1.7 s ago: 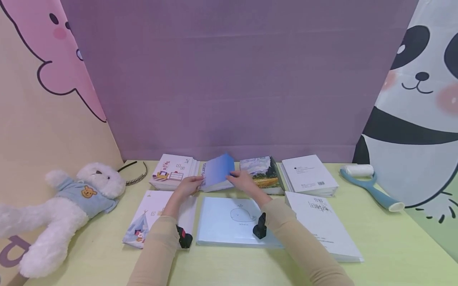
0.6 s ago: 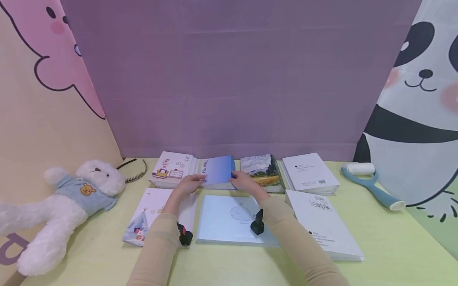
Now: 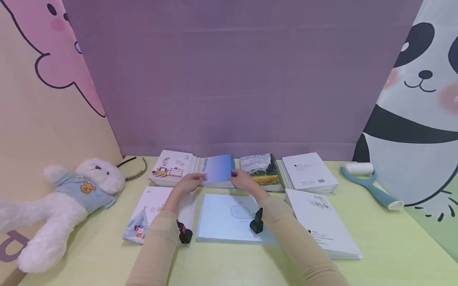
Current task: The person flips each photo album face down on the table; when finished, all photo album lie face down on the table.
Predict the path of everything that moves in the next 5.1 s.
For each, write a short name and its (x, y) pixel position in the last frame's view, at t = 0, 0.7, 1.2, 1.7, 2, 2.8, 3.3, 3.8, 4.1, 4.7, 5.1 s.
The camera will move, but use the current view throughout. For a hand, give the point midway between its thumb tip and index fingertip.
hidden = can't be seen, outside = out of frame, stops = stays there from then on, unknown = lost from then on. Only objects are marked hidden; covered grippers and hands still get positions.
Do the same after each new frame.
small cartoon photo album with tan spine: (172, 166) (172, 166) (172, 166) (172, 166) (172, 166) (175, 166) (173, 165) (168, 161) (168, 159) stops
left hand: (214, 177) (204, 167) (183, 165) (167, 165) (163, 169) (166, 174) (164, 171) (160, 162) (162, 158) (168, 153) (168, 153)
right hand: (238, 173) (230, 168) (212, 169) (202, 170) (197, 173) (191, 181) (189, 180) (182, 178) (180, 175) (178, 167) (181, 165)

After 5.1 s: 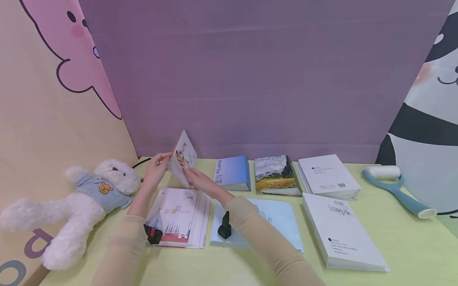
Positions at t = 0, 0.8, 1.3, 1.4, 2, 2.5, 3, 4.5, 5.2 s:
small cartoon photo album with tan spine: (182, 158) (183, 159) (186, 159) (186, 159) (190, 160) (196, 161) (197, 163) (188, 169) (188, 169)
left hand: (182, 155) (182, 156) (187, 160) (189, 160) (192, 163) (198, 169) (199, 172) (198, 178) (199, 178)
right hand: (194, 167) (197, 163) (201, 160) (202, 160) (206, 157) (212, 157) (216, 164) (211, 181) (209, 177)

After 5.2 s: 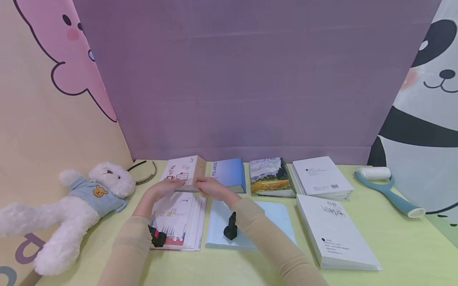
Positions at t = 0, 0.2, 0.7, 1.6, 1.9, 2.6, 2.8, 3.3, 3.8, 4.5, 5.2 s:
large white photo album with black lettering: (336, 230) (336, 230) (336, 230) (336, 230) (336, 230) (336, 230) (336, 230) (336, 230) (336, 230) (319, 230) (321, 232)
left hand: (195, 180) (195, 181) (197, 181) (216, 180) (235, 182) (286, 202) (295, 207) (307, 210) (315, 218) (317, 227) (317, 227)
right hand: (205, 179) (205, 179) (206, 181) (235, 174) (254, 175) (292, 192) (304, 200) (326, 213) (334, 236) (335, 243) (336, 245)

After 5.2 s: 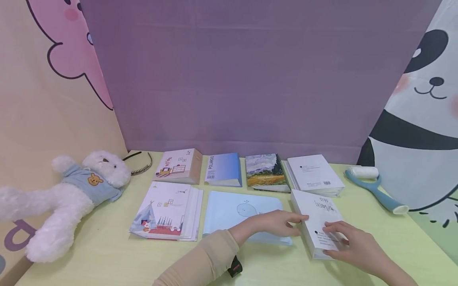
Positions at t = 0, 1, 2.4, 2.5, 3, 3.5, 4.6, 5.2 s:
large white photo album with black lettering: (322, 222) (324, 220) (330, 210) (330, 210) (332, 211) (332, 212) (332, 221) (329, 221)
left hand: (311, 222) (308, 209) (319, 197) (319, 199) (322, 212) (326, 221) (317, 229) (316, 231)
right hand: (328, 239) (333, 224) (338, 213) (338, 213) (349, 204) (353, 204) (361, 218) (358, 222)

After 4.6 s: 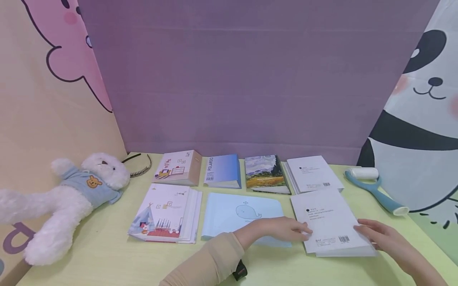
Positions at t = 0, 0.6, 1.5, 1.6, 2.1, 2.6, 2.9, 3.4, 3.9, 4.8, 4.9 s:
right hand: (361, 219) (358, 223) (356, 221) (357, 222) (357, 222) (355, 220) (342, 210) (309, 203) (280, 202) (244, 207) (242, 209)

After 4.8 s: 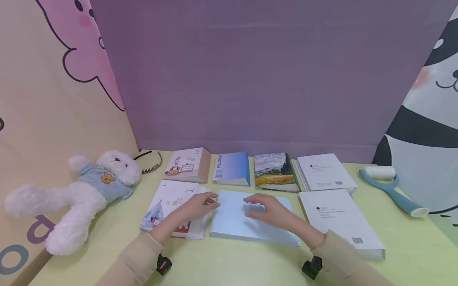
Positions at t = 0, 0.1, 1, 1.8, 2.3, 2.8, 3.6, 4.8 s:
light blue whale photo album: (253, 218) (253, 218) (253, 218) (253, 216) (250, 213) (249, 211) (247, 207) (254, 201)
left hand: (229, 197) (228, 198) (226, 200) (226, 201) (224, 191) (223, 180) (230, 172) (242, 192)
right hand: (253, 205) (250, 207) (244, 216) (243, 212) (237, 203) (236, 190) (239, 172) (258, 169)

